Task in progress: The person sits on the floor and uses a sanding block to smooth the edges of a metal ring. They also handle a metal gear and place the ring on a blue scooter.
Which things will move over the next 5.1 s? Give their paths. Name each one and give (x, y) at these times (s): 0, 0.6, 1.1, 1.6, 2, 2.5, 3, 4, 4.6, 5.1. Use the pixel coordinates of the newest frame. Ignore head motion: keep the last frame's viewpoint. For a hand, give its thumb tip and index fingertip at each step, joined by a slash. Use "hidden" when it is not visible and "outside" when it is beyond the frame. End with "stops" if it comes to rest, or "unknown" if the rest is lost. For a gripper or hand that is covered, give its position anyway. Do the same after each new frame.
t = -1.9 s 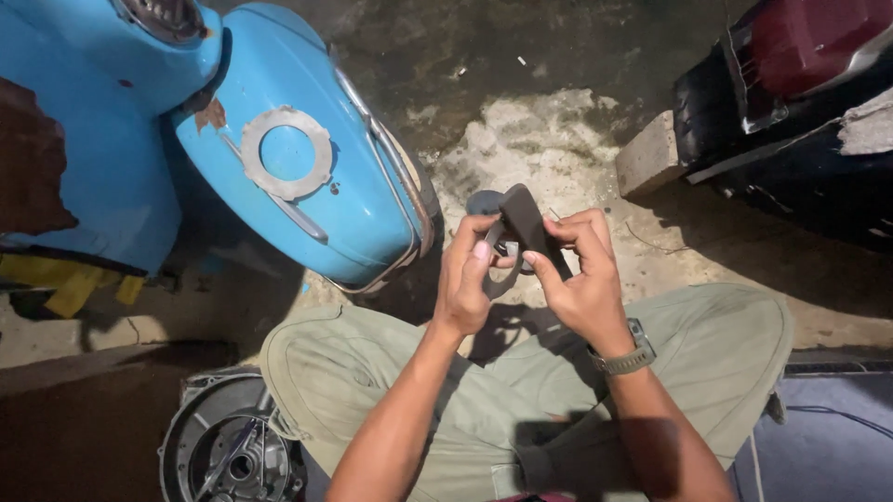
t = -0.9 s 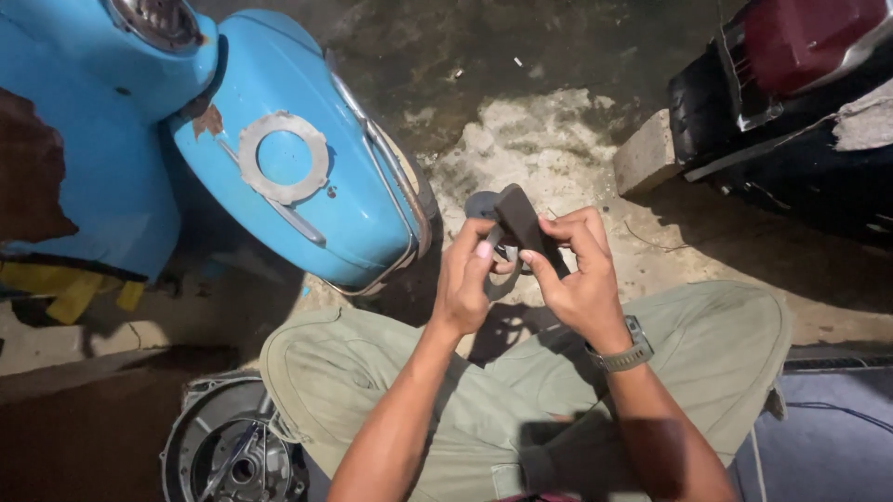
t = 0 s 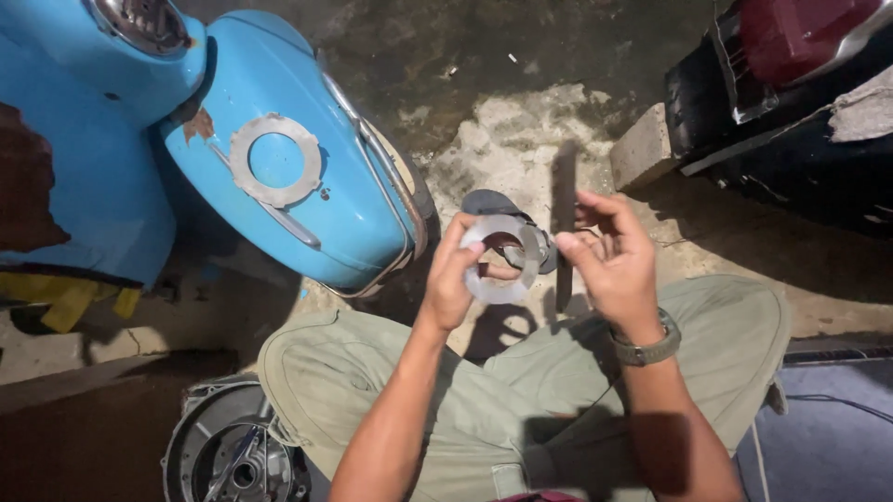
smooth metal ring: (501, 259) (480, 251) (492, 248) (509, 262) stops
dark sanding block: (564, 226) (551, 225) (535, 225) (535, 230) (535, 230) (540, 230) (534, 232) (535, 234) (540, 236) (543, 232)
left hand: (478, 241)/(492, 225) (428, 227)/(478, 199) (452, 223)/(486, 206) (478, 226)/(514, 223) (482, 230)/(517, 222) (477, 228)/(515, 227) (485, 233)/(517, 225) (475, 229)/(515, 222) stops
right hand: (557, 238)/(579, 193) (543, 245)/(563, 200) (535, 246)/(543, 208) (534, 246)/(541, 210) (535, 246)/(540, 210) (536, 244)/(541, 211) (533, 246)/(539, 213) (535, 246)/(541, 215) stops

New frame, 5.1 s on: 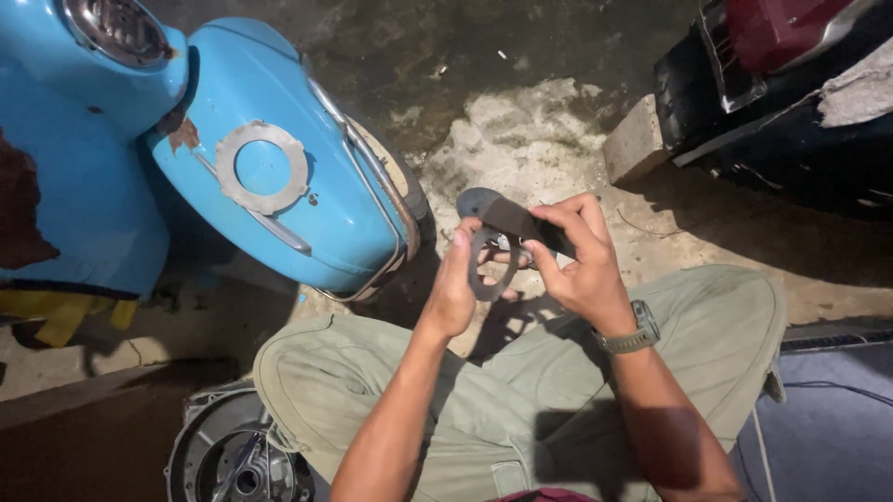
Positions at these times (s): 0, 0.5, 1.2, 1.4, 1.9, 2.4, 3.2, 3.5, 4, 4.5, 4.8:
smooth metal ring: (493, 261) (488, 259) (477, 240) (477, 240) (471, 240) (472, 240) (469, 246) (470, 247) (471, 243) (465, 249) (466, 250)
dark sanding block: (527, 227) (573, 205) (507, 230) (503, 233) (496, 241) (501, 231) (492, 241) (493, 243) (503, 232) (491, 247) (490, 250)
left hand: (456, 228)/(501, 221) (435, 218)/(501, 218) (444, 234)/(470, 203) (446, 234)/(472, 202) (448, 234)/(476, 205) (440, 239)/(468, 209) (444, 241)/(475, 210) (441, 243)/(477, 215) (437, 246)/(472, 214) (444, 243)/(489, 215) (437, 239)/(484, 214)
right hand: (525, 238)/(528, 207) (559, 222)/(586, 181) (513, 259)/(508, 229) (510, 261)/(504, 232) (499, 271)/(495, 244) (500, 264)/(498, 242) (493, 275)/(493, 250) (494, 277)/(493, 252) (499, 268)/(501, 243) (493, 279)/(492, 253) (490, 282)/(491, 257)

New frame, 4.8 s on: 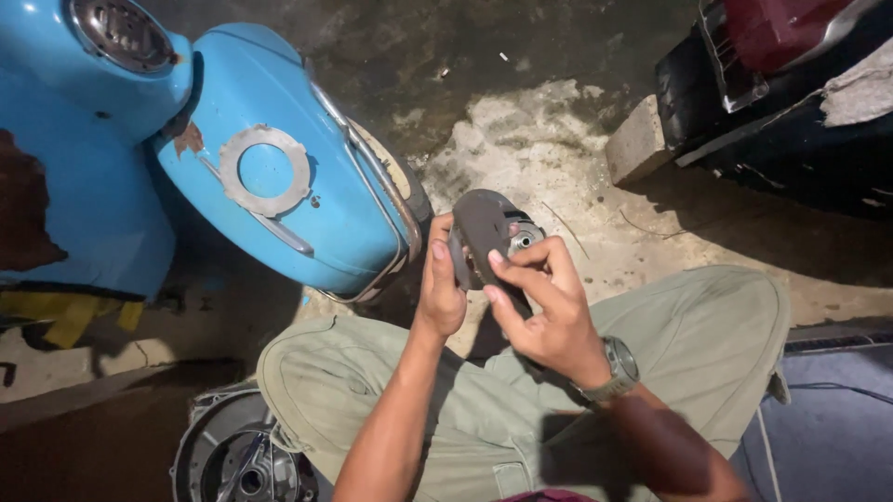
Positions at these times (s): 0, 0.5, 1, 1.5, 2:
dark sanding block: (491, 251) (501, 240) (477, 262) (494, 248) (477, 267)
left hand: (438, 240)/(485, 215) (423, 240)/(478, 220) (412, 231)/(482, 220) (413, 229)/(480, 226) (416, 224)/(476, 221)
right hand: (491, 283)/(492, 258) (500, 278)/(500, 252) (484, 293)/(481, 270) (492, 284)/(491, 262) (487, 296)/(484, 275)

